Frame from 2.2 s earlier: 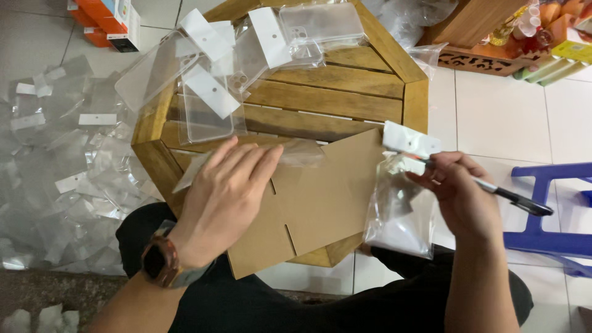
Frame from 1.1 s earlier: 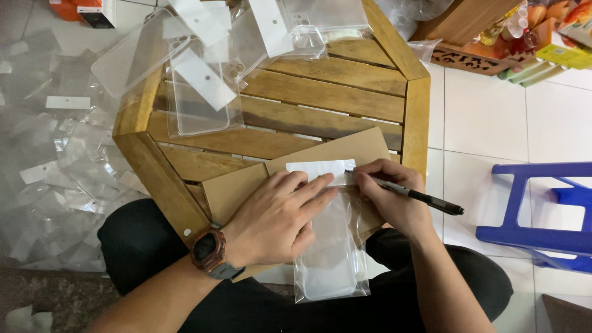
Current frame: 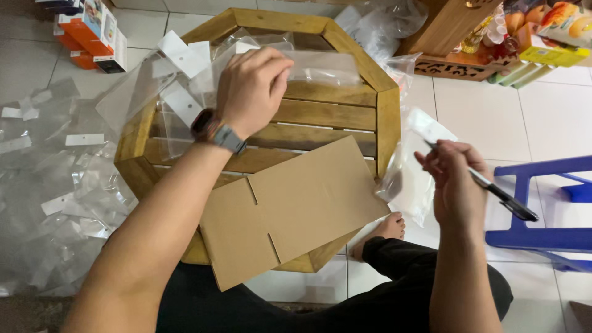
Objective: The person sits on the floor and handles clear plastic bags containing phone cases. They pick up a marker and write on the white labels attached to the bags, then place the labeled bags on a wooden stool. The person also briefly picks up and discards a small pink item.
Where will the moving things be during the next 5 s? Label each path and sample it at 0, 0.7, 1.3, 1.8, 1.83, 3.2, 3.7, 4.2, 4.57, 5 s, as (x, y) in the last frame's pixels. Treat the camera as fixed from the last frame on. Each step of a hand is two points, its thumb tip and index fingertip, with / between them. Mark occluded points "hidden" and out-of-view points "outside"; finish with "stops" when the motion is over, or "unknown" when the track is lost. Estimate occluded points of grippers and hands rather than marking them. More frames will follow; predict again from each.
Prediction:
black and silver marker: (483, 181) (377, 202) (390, 206) (441, 180) (455, 179) (377, 196) (365, 215) (490, 186) (384, 203) (369, 199)
bagged clear phone case: (248, 61) (299, 242) (298, 243) (356, 204) (365, 196) hidden hidden hidden hidden hidden
bagged clear phone case: (148, 81) (148, 81) (148, 81) (152, 76) (153, 75) (300, 238) (302, 237) hidden hidden hidden
bagged clear phone case: (187, 109) (187, 109) (187, 109) (187, 109) (187, 109) (187, 109) (187, 109) (229, 141) (293, 233) (295, 242)
left hand: (285, 75)/(289, 72) (307, 225)/(310, 202) (308, 228)/(310, 203) (163, 88)/(155, 72) (158, 85)/(153, 71) (296, 232)/(306, 199) (240, 149)/(228, 125) (217, 197)/(229, 148) (290, 231)/(288, 214) (295, 233)/(301, 200)
right hand: (445, 148)/(438, 149) (334, 188)/(333, 187) (341, 191)/(339, 191) (403, 160)/(396, 163) (415, 154)/(407, 158) (332, 184)/(332, 182) (329, 209)/(325, 210) (454, 148)/(447, 149) (339, 186)/(337, 183) (327, 187)/(324, 184)

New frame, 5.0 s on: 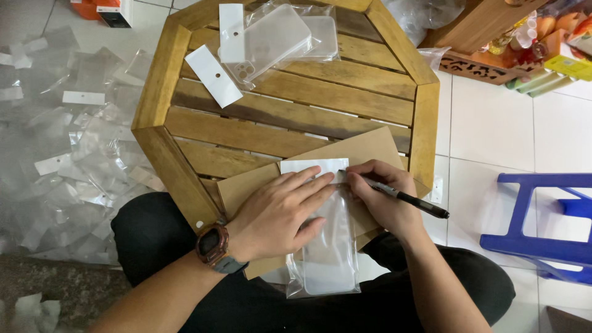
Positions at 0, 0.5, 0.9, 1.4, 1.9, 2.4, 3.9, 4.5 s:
black and silver marker: (396, 193) (406, 197) (424, 196) (478, 203) (399, 195) (412, 202) (402, 190) (478, 204)
bagged clear phone case: (319, 229) (321, 227) (352, 209) hidden hidden hidden hidden hidden
bagged clear phone case: (252, 52) (252, 52) (263, 41) (314, 224) (323, 229) (323, 229) hidden hidden
bagged clear phone case: (289, 35) (289, 35) (289, 35) (289, 35) (289, 35) (289, 35) (327, 227) (355, 224)
left hand: (321, 220)/(329, 188) (322, 222)/(330, 189) (267, 72)/(262, 41) (303, 221)/(320, 213) (325, 227)/(331, 187) (328, 228)/(333, 190) (317, 218)/(338, 188) (347, 212)/(364, 184)
right hand: (353, 177)/(350, 173) (362, 175)/(359, 176) (379, 180)/(373, 178) (439, 166)/(433, 165) (356, 175)/(354, 174) (367, 176)/(367, 178) (361, 172)/(358, 171) (471, 166)/(449, 153)

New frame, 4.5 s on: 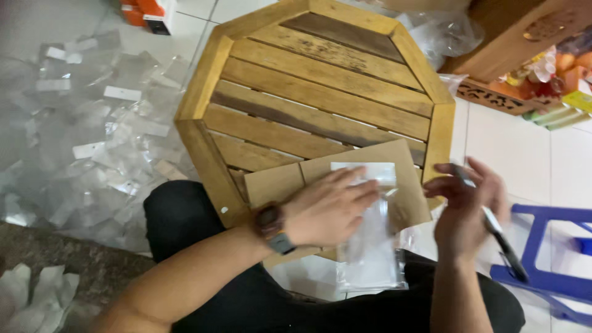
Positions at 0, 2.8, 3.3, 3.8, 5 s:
black and silver marker: (490, 222) hidden hidden hidden (317, 241)
flat brown cardboard: (335, 199) hidden hidden (327, 189) (329, 201)
large bunch of bagged phone cases: hidden (113, 183) (135, 172) (80, 171) (311, 79)
left hand: (360, 219)/(378, 194) (97, 169)/(78, 189) (148, 169)/(114, 185) (75, 183)/(74, 189) (276, 81)/(288, 20)

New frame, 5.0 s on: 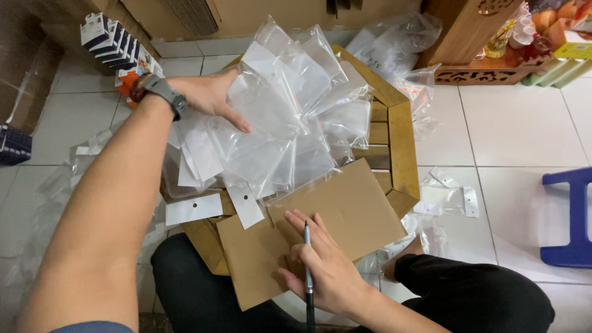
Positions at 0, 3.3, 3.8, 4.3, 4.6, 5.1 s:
black and silver marker: (308, 273) hidden (394, 232) (342, 248) (326, 252) (337, 260)
flat brown cardboard: (310, 231) hidden (325, 232) (299, 226) (296, 224) (294, 227)
large bunch of bagged phone cases: (278, 120) (284, 135) stops
small bunch of bagged phone cases: hidden (168, 223) (115, 231) (166, 96) (180, 93) (204, 98)
left hand: (243, 132)/(246, 77) (198, 230)/(173, 227) (135, 229)/(107, 229) (180, 97)/(177, 73) (197, 94)/(199, 77) (221, 76)/(195, 39)

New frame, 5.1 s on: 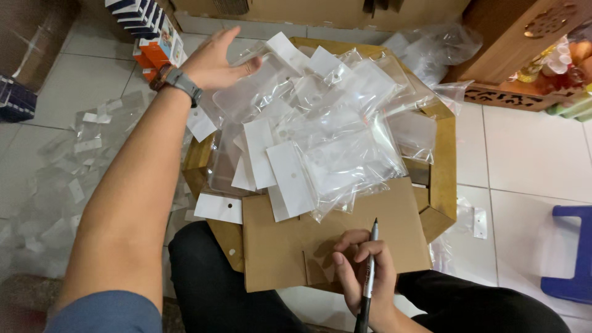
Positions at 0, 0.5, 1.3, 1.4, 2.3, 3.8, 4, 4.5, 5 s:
black and silver marker: (369, 277) (514, 266) (524, 252) (512, 251) (452, 258) (513, 246) (513, 246) (473, 250) (459, 250)
small bunch of bagged phone cases: (250, 88) (240, 106) stops
bagged clear phone case: hidden hidden (367, 317) (377, 293) (366, 284) hidden hidden hidden hidden
bagged clear phone case: hidden hidden (326, 213) (326, 213) (326, 213) (327, 236) (393, 258) (381, 275) (375, 273)
left hand: (266, 67)/(243, 22) (306, 198)/(319, 193) (388, 248)/(401, 231) (386, 250)/(403, 231) (378, 264)/(382, 240) (397, 289)/(394, 283) (423, 304)/(437, 302) (374, 275)/(387, 230) (372, 280)/(386, 238)
right hand: (337, 257)/(357, 257) (532, 242)/(490, 206) (505, 210)/(497, 194) (490, 210)/(477, 198) (403, 232)/(401, 228) (482, 209)/(471, 206) (484, 208)/(473, 204) (428, 219)/(425, 218) (411, 224)/(409, 222)

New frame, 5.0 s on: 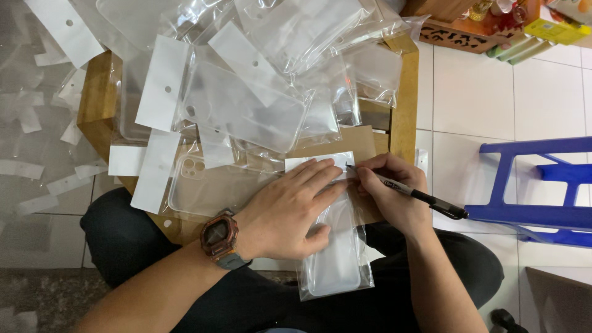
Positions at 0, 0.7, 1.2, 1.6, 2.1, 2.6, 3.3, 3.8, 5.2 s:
black and silver marker: (407, 191) (445, 187) (446, 183) (385, 194) (388, 194) (417, 180) (394, 193) (383, 196) (452, 190)
bagged clear phone case: (205, 179) (214, 196) (293, 210) (309, 235) (303, 237) (307, 261) hidden hidden hidden
bagged clear phone case: (222, 96) (222, 96) (222, 96) (222, 96) (222, 96) (222, 96) (307, 232) (302, 240) hidden
bagged clear phone case: hidden hidden hidden hidden hidden hidden (290, 32) (290, 32) (315, 222)
left hand: (324, 229)/(339, 185) (275, 247)/(286, 220) (350, 257)/(374, 241) (310, 229)/(319, 198) (313, 234)/(323, 195) (302, 218)/(318, 186) (302, 213)/(305, 184) (312, 224)/(317, 199) (286, 226)/(305, 215)
right hand: (362, 169)/(361, 167) (416, 152)/(409, 153) (418, 147)/(412, 146) (344, 172)/(340, 168) (339, 175)/(338, 172) (380, 151)/(374, 150) (352, 167)/(348, 164) (336, 179)/(335, 175) (419, 152)/(414, 150)

